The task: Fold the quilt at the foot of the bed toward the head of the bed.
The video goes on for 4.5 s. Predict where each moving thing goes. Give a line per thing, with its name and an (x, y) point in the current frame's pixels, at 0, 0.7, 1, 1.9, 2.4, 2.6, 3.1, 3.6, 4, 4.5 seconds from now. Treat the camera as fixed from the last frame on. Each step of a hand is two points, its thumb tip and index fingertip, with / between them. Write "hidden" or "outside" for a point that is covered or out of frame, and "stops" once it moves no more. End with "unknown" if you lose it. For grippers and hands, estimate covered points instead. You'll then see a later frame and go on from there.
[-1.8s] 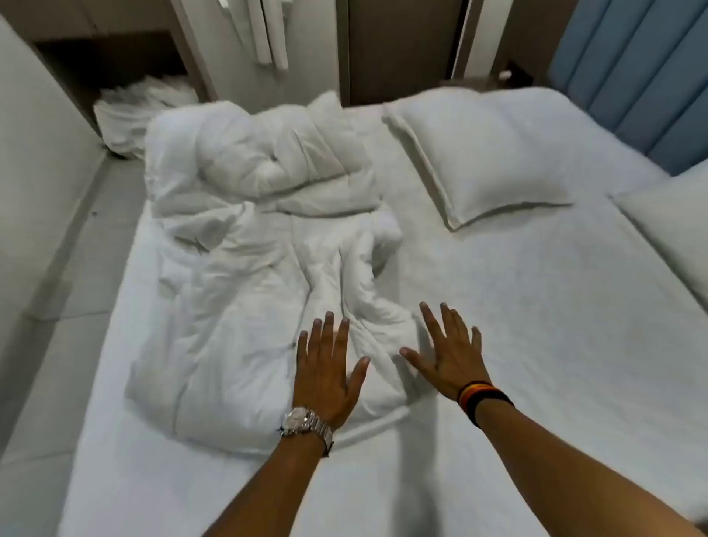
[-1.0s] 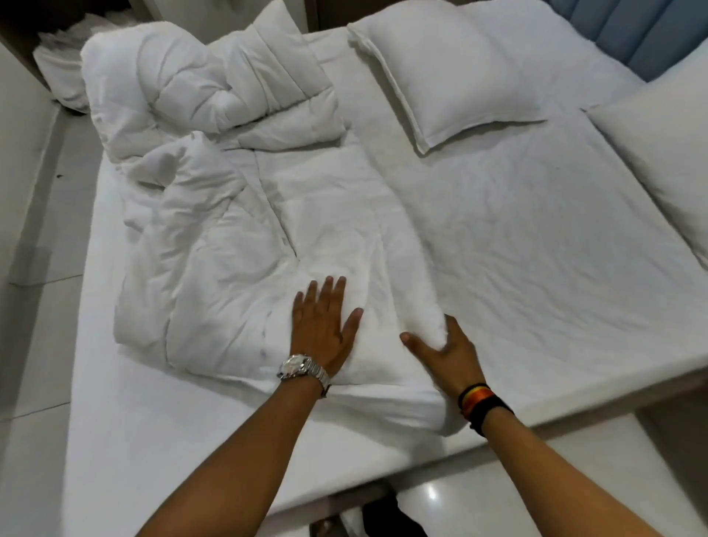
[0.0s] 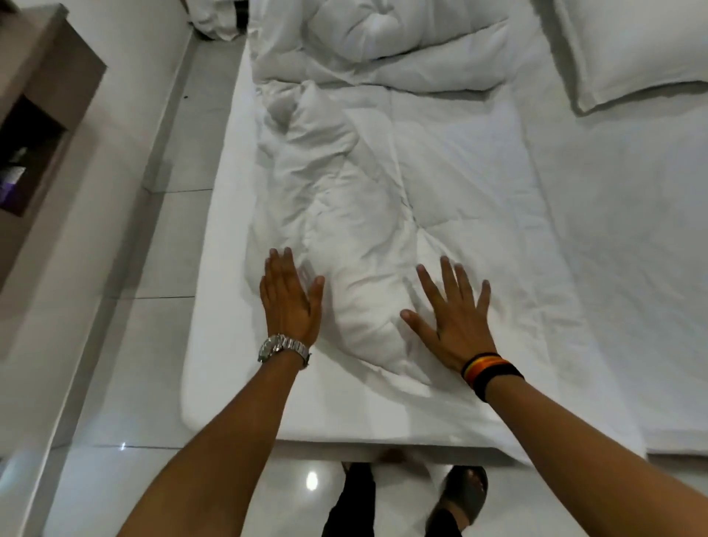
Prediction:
white quilt: (404, 177) (377, 158) (374, 189) (341, 232) (322, 258) (345, 275) (397, 306) (401, 310) (377, 283) (365, 279)
left hand: (317, 278)/(283, 253) (290, 246)/(259, 222) (236, 325)/(179, 322) (174, 432)/(145, 421) (291, 418)/(269, 380) (374, 428)/(351, 388) (400, 455)/(366, 412) (424, 477)/(394, 429) (315, 459)/(288, 427) (243, 439)/(179, 425)
right hand: (407, 311)/(424, 266) (322, 283)/(341, 244) (287, 319)/(308, 269) (267, 393)/(286, 345) (348, 417)/(370, 369) (465, 454)/(518, 415) (513, 518)/(575, 440) (580, 498)/(616, 472) (396, 479)/(409, 422) (306, 452)/(318, 400)

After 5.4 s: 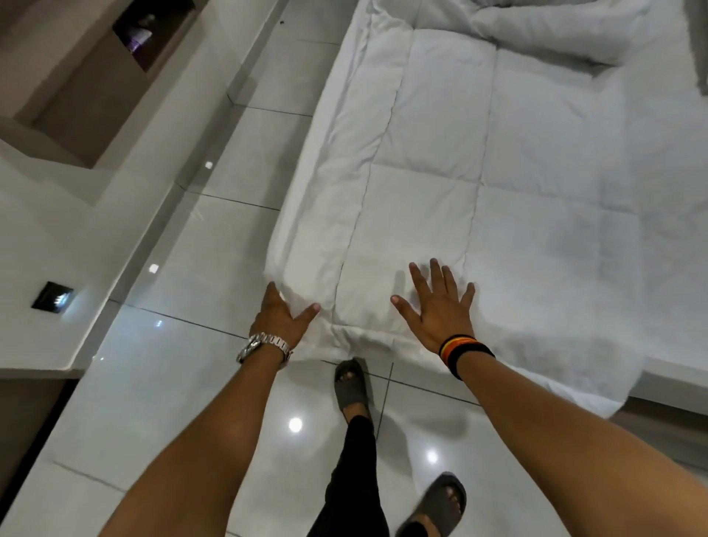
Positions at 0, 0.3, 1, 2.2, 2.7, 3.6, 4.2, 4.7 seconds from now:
white quilt: (470, 166) (461, 146) (448, 148) (486, 180) (462, 147) (447, 129) (450, 85) (461, 27)
left hand: (321, 300)/(267, 282) (328, 230)/(294, 216) (299, 258)/(261, 248) (456, 314)/(443, 276) (354, 183)/(323, 165) (336, 107)/(306, 109) (353, 47)/(333, 44) outside
right hand: (398, 296)/(416, 264) (375, 241)/(395, 214) (368, 274)/(389, 249) (589, 351)/(657, 359) (406, 227)/(438, 209) (370, 159)/(407, 155) (364, 92)/(393, 90) (412, 6)/(443, 1)

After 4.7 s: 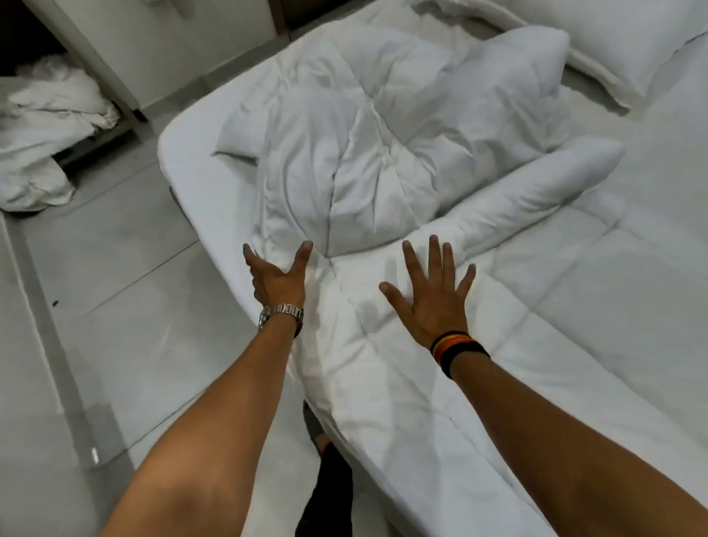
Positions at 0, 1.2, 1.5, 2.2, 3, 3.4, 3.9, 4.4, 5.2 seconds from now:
white quilt: (476, 260) (343, 139) (336, 131) (273, 97) (220, 95) (225, 67) (278, 61) outside (257, 52)
left hand: (309, 238)/(246, 246) (269, 75)/(238, 81) (268, 93)/(247, 75) (194, 55)/(195, 67) (146, 54)/(163, 54) outside/(215, 2) outside/(337, 6) outside (277, 2)/outside
right hand: (387, 284)/(411, 243) (267, 103)/(296, 84) (264, 97)/(297, 83) (216, 82)/(257, 79) (179, 93)/(216, 101) (200, 18)/(231, 20) (248, 26)/(271, 39) (264, 5)/(281, 22) (184, 27)/(192, 75)

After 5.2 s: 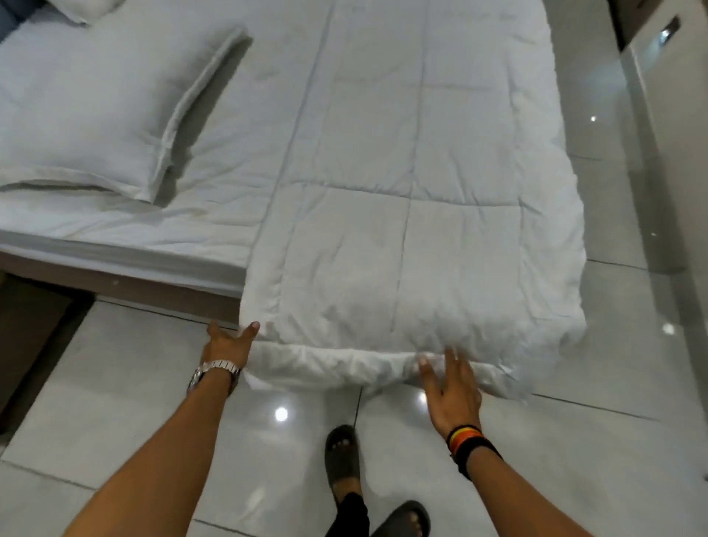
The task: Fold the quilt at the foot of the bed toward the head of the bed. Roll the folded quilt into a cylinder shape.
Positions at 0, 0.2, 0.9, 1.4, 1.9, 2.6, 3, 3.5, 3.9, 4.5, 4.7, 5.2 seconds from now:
white quilt: (420, 166) (417, 177) (411, 221) (405, 238) (404, 197) (400, 162) (425, 51) (429, 98) (424, 97) (367, 115) (379, 64) (419, 32)
left hand: (258, 323)/(215, 325) (293, 324)/(259, 346) (304, 312)/(308, 325) (305, 305)/(315, 306) (253, 352)/(259, 351) (210, 318)/(209, 337) (241, 87)/(210, 138) (287, 173)/(253, 223) (300, 168)/(254, 192) (163, 189)/(94, 224) (191, 116)/(117, 150) (292, 96)/(263, 116)
right hand: (426, 360)/(450, 346) (487, 335)/(517, 354) (521, 346)/(487, 338) (516, 340)/(489, 335) (489, 380)/(496, 439) (557, 365)/(553, 431) (586, 106)/(605, 174) (528, 212)/(543, 284) (516, 190)/(554, 238) (502, 253)/(574, 314) (526, 138)/(616, 187) (500, 140)/(549, 173)

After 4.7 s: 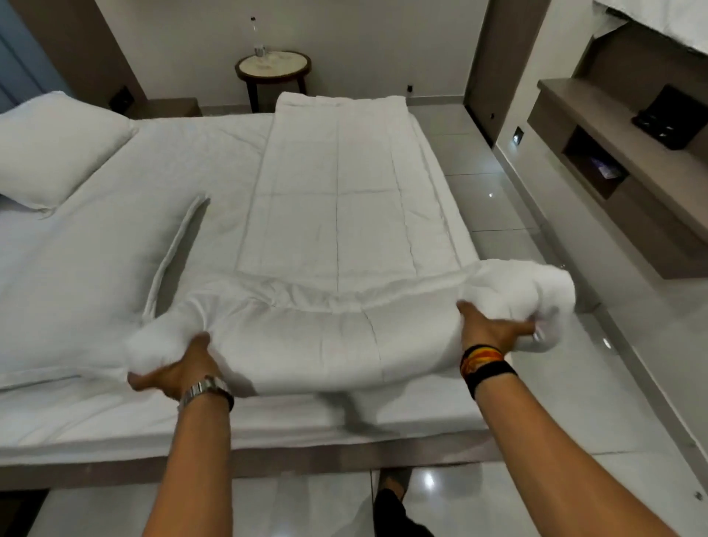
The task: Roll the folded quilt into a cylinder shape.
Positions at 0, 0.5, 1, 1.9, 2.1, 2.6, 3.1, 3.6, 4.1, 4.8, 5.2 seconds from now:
white quilt: (348, 266) (358, 203) (351, 215) (343, 317) (342, 270) (348, 246) (354, 247) (342, 328) (348, 253) (348, 255) (345, 262)
left hand: (203, 327)/(134, 369) (269, 266)/(244, 283) (276, 261)/(232, 296) (228, 336)/(136, 368) (245, 274)/(204, 265) (259, 294)/(213, 341) (264, 291)/(207, 319) (215, 340)/(128, 363) (290, 233)/(273, 219) (267, 282)/(216, 304) (259, 285)/(213, 323)
right hand: (462, 298)/(530, 317) (437, 269)/(480, 286) (413, 247)/(461, 252) (465, 303)/(533, 314) (437, 263)/(479, 247) (415, 267)/(467, 301) (427, 274)/(475, 282) (463, 324)/(528, 323) (395, 240)/(414, 219) (426, 281)/(481, 286) (421, 291)/(474, 319)

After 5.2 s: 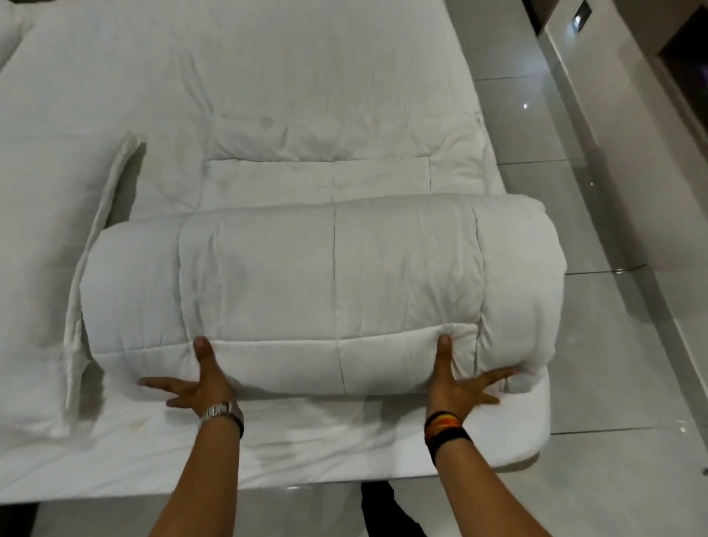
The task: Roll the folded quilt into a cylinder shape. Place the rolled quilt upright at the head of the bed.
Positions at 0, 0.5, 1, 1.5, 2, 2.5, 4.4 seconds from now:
white quilt: (330, 282) (334, 272) (304, 514) (330, 330) (329, 306) (334, 322) (30, 316)
left hand: (198, 332)/(145, 379) (203, 310)/(137, 317) (104, 496)/outside (277, 289)/(255, 249) (263, 249)/(228, 226) (285, 261)/(250, 238) outside
right hand: (442, 333)/(514, 367) (445, 293)/(511, 283) (495, 455)/(572, 414) (389, 295)/(418, 253) (396, 224)/(421, 194) (348, 255)/(361, 218) (32, 190)/(38, 206)

